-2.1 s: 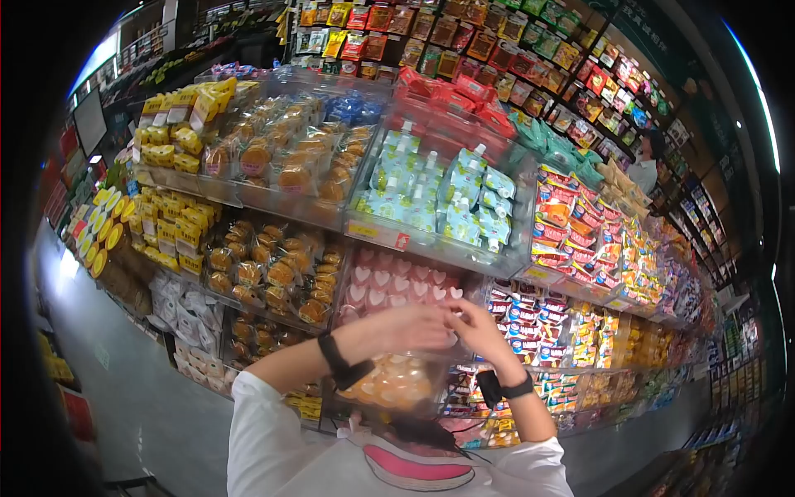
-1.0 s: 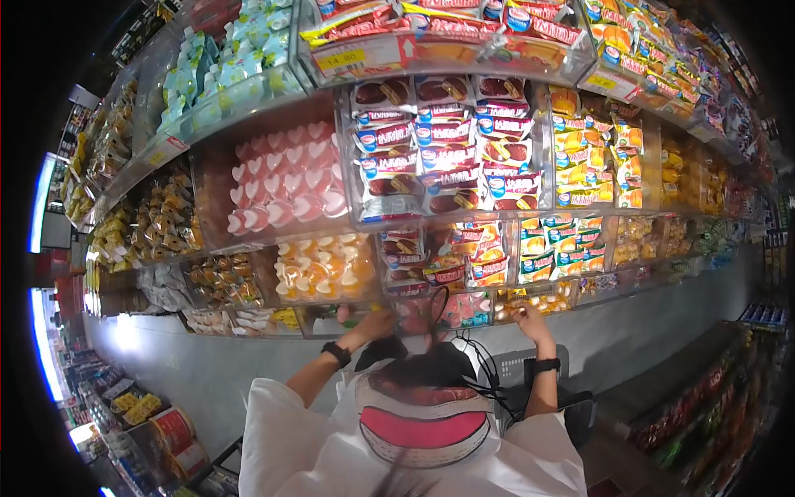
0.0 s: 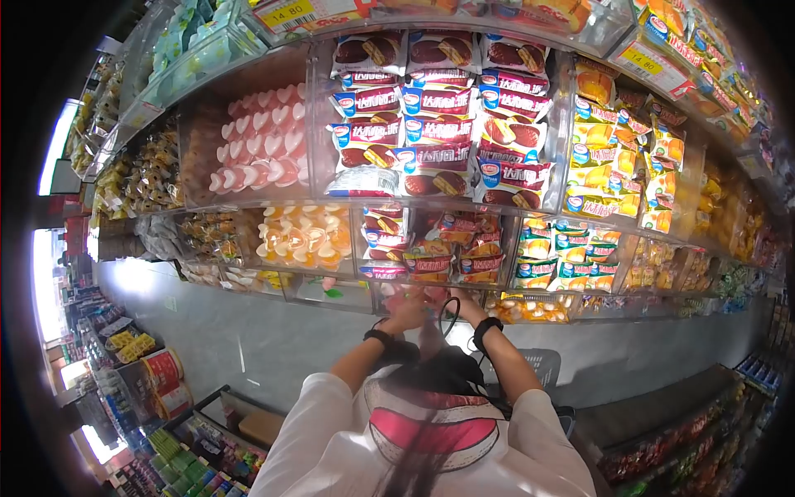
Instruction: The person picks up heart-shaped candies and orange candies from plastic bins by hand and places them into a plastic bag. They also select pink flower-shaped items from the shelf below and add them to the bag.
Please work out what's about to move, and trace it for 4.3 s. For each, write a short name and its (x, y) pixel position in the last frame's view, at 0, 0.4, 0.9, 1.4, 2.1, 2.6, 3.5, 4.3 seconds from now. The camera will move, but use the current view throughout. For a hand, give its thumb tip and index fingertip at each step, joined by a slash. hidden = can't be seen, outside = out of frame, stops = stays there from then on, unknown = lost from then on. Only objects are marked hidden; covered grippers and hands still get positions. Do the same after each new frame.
pink heart-shaped jelly cup: hidden hidden (360, 310) (217, 244) (292, 85) hidden hidden hidden
left hand: (427, 313)/(432, 303) (420, 315)/(426, 308) (333, 325)/(344, 314) (204, 282)/(214, 238) (308, 96)/(311, 95) (284, 96)/(283, 91) (296, 103)/(307, 106) (312, 101)/(318, 105)
right hand: (434, 299)/(438, 286) (430, 313)/(432, 299) (369, 326)/(360, 294) (226, 265)/(222, 221) (255, 109)/(261, 85) (288, 94)/(297, 85) (307, 89)/(321, 75) (279, 111)/(286, 95)

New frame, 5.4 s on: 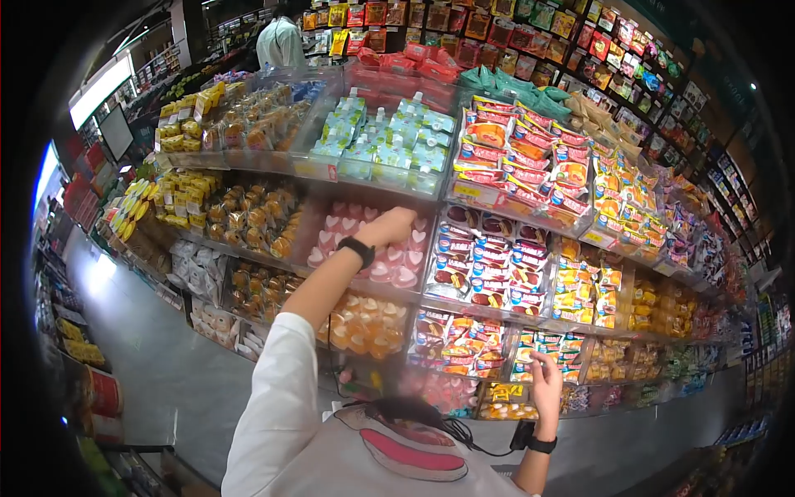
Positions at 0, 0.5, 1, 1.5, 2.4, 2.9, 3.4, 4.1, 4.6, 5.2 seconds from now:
pink heart-shaped jelly cup: hidden hidden hidden hidden hidden (411, 400) (395, 383) (335, 290) (326, 247) (326, 224)
left hand: (405, 227)/(412, 223) (419, 239)/(420, 237) (397, 246)/(402, 233) (383, 412)/(383, 408) (419, 404)/(416, 394) (405, 394)/(401, 391) (383, 375)/(381, 373) (315, 284)/(318, 282) (318, 262)/(315, 257) (309, 241)/(311, 237)
right hand: (535, 361)/(533, 356) (568, 446)/(569, 443) (546, 433)/(546, 430) (486, 419)/(486, 412) (419, 402)/(410, 396) (426, 413)/(417, 406) (419, 390)/(406, 383) (359, 318)/(353, 295) (333, 249)/(334, 238) (322, 227)/(326, 222)

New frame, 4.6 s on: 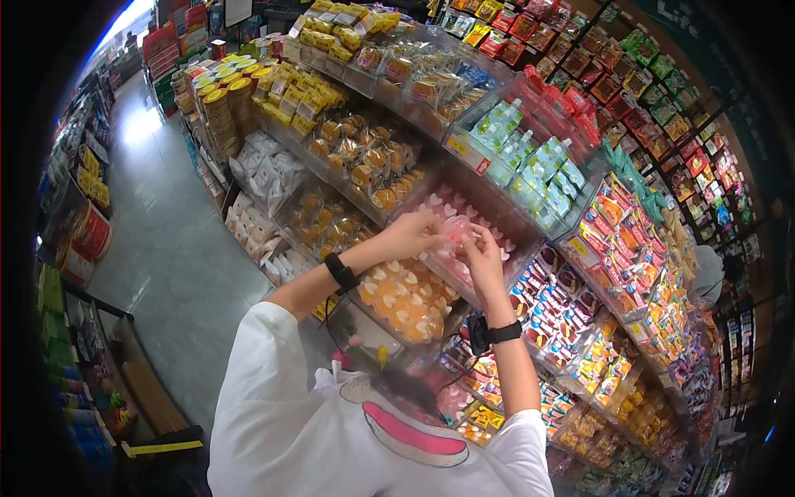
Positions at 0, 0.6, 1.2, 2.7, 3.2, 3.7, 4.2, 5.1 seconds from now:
pink heart-shaped jelly cup: (456, 230) (451, 206) (435, 204) (421, 208) (414, 215) (423, 224) (425, 226) hidden
left hand: (441, 239)/(437, 233) (431, 213)/(432, 210) (424, 209)/(433, 192) (404, 207)/(417, 201) (400, 210)/(414, 201) (364, 243)/(377, 235) (356, 300)/(366, 292) (422, 392)/(426, 386)
right hand: (465, 236)/(465, 226) (443, 206)/(447, 203) (432, 213)/(441, 200) (421, 216)/(425, 207) (414, 227)/(418, 208) (424, 240)/(427, 218) (426, 241)/(426, 228) (453, 419)/(450, 413)

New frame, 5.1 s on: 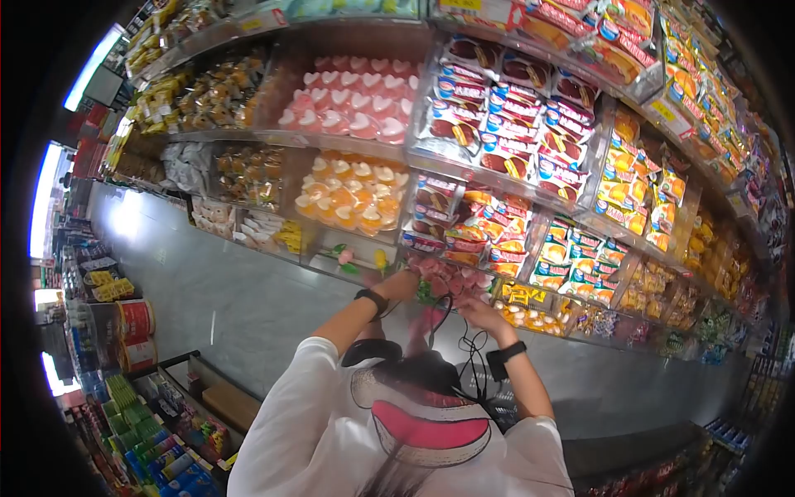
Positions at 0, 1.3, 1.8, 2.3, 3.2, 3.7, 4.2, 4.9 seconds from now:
pink heart-shaped jelly cup: hidden (393, 261) (289, 139) (305, 83) (335, 99) (329, 99) hidden hidden
left hand: (418, 288)/(422, 279) (382, 257)/(392, 246) (260, 166)/(279, 136) (282, 87)/(294, 74) (314, 97)/(314, 104) (324, 105)/(324, 108) (262, 161)/(284, 153) (422, 299)/(421, 298)
right hand: (458, 313)/(455, 305) (405, 269)/(406, 247) (303, 127)/(305, 115) (318, 87)/(320, 84) (339, 103)/(346, 92) (327, 94)/(333, 91) (334, 167)/(343, 157) (474, 307)/(475, 305)

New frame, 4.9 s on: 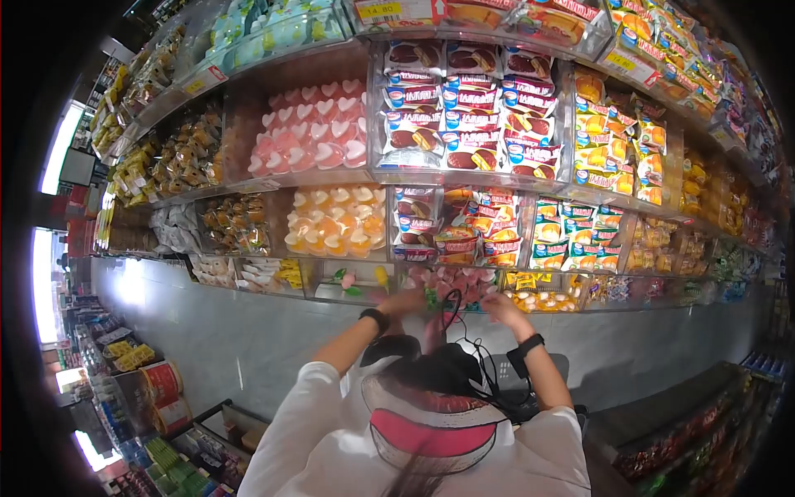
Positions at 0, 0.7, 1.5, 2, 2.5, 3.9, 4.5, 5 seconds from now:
pink heart-shaped jelly cup: hidden hidden (435, 277) (324, 236) (241, 126) (305, 125) (285, 144) (279, 153)
left hand: (429, 306)/(427, 306) (450, 313)/(457, 298) (414, 292)/(410, 283) (307, 261)/(300, 247) (223, 137)/(228, 135) (285, 138)/(289, 131) (269, 176)/(279, 154) (269, 180)/(276, 154)
right hand: (480, 304)/(481, 301) (458, 299)/(458, 294) (454, 286)/(451, 291) (359, 241)/(359, 230) (250, 113)/(261, 110) (316, 127)/(320, 122) (297, 130)/(295, 127) (301, 145)/(292, 135)

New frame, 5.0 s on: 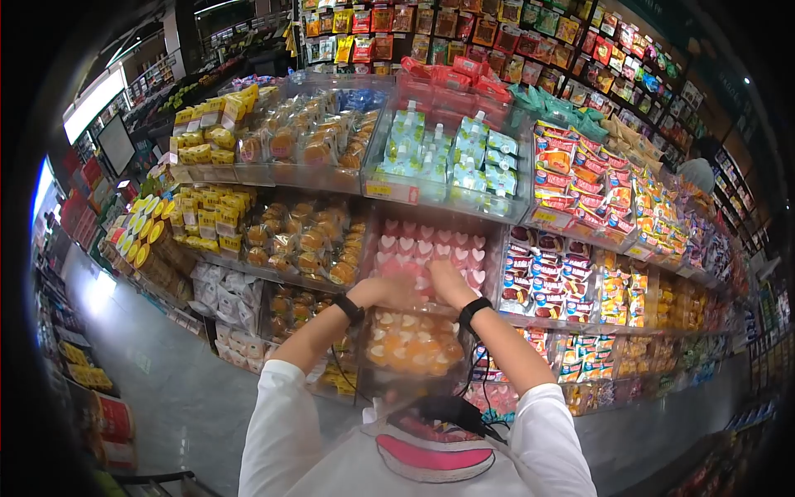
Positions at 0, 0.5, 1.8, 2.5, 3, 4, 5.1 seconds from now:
left hand: (422, 302)/(416, 280) (391, 283)/(393, 274) (391, 275)/(397, 257) (396, 284)/(396, 268) (467, 382)/(466, 376) (514, 415)/(518, 407) (453, 377)/(450, 369)
right hand: (436, 279)/(428, 268) (431, 285)/(415, 266) (433, 295)/(415, 279) (499, 308)/(491, 295) (556, 392)/(553, 385) (515, 411)/(516, 402) (529, 377)/(525, 371)

